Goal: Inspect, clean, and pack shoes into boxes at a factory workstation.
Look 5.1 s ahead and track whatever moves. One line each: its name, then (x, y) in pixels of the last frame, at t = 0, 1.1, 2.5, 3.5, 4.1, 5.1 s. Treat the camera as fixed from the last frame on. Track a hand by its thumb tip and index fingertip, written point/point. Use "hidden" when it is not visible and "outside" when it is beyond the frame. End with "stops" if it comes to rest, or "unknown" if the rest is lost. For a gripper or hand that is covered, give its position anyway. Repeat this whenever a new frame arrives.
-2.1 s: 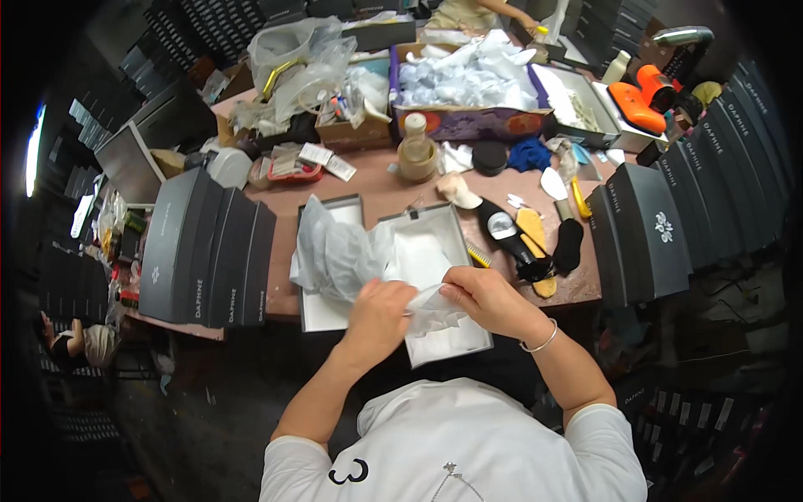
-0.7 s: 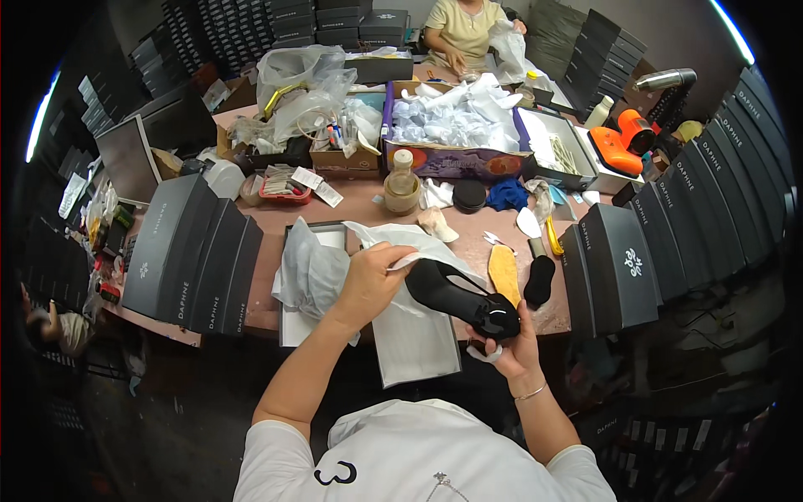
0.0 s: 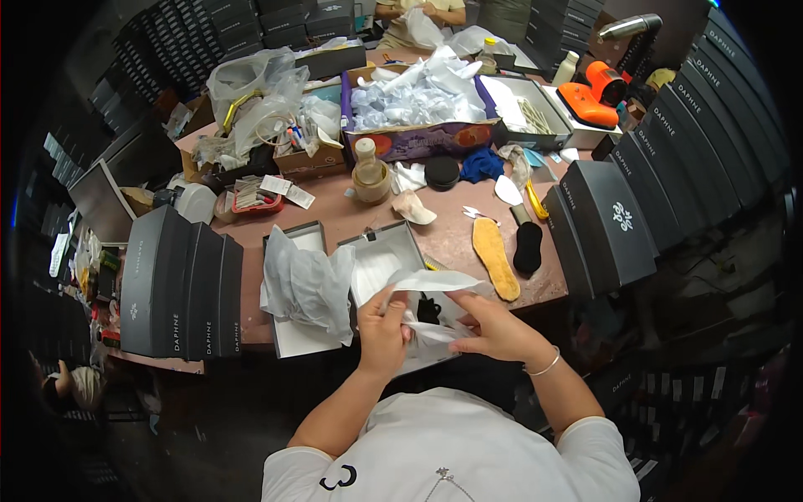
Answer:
black flat shoe: (429, 310) (418, 323) hidden hidden hidden hidden
white fabric shoe bag: (429, 307) (416, 301) (491, 207) stops
white wrapping paper sheet: (379, 266) (379, 266) (394, 291) (405, 277) (402, 271) (399, 287)
left hand: (404, 299)/(413, 286) (393, 317)/(403, 308) (431, 322)/(424, 309) (369, 298)/(361, 264) (409, 331)/(405, 326) (331, 310)/(336, 304)
right hand: (454, 339)/(446, 296) (455, 309)/(450, 299) (416, 257)/(404, 229) (424, 296)/(423, 293) (424, 294)/(416, 297) (504, 266)/(508, 275)

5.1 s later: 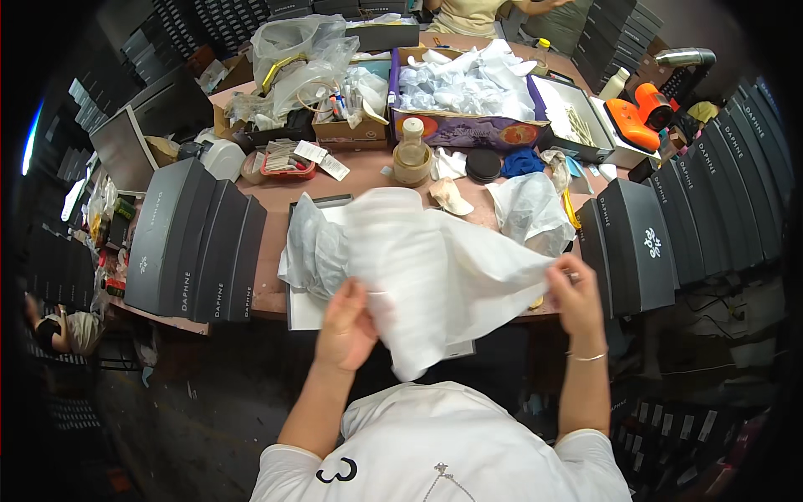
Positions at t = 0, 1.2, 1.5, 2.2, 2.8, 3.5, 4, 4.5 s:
white fabric shoe bag: (532, 211) (532, 211) (532, 211) (532, 211) (532, 211) (532, 211) (529, 212) (523, 187)
shoe wrapped in translucent bag: (314, 247) (283, 248) (292, 234) (399, 300) (408, 305) (419, 293) hidden hidden
white wrapping paper sheet: (433, 276) (426, 306) (428, 303) (444, 284) (446, 277) (479, 262) (478, 260) (452, 315)
left hand: (360, 289)/(366, 283) (345, 347)/(349, 348) (338, 340)/(341, 339) (325, 294)/(332, 296) (330, 297)/(336, 297) (410, 298)/(401, 273) (470, 278)/(478, 253) (464, 240)/(482, 232)
right hand: (542, 273)/(544, 283) (329, 269)/(344, 246) (312, 226)/(320, 218) (419, 327)/(423, 319) (418, 302)/(425, 280) (517, 281)/(533, 255) (562, 216)/(566, 198) (472, 276)/(452, 261)

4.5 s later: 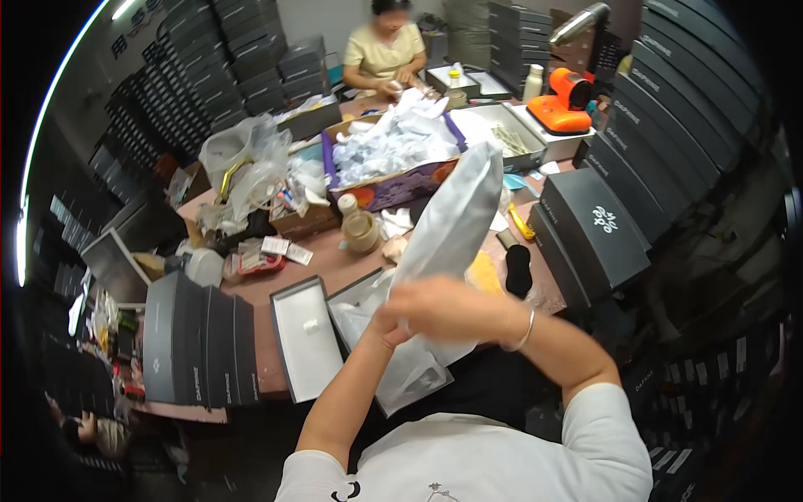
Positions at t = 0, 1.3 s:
white fabric shoe bag: (449, 226) (391, 334)
white wrapping paper sheet: (408, 354) (403, 318)
gray shoebox lid with white interior: (309, 339) (295, 314)
left hand: (412, 288)/(432, 276) (314, 356)/(308, 348)
right hand: (416, 317)/(394, 311) (397, 325)/(393, 292)

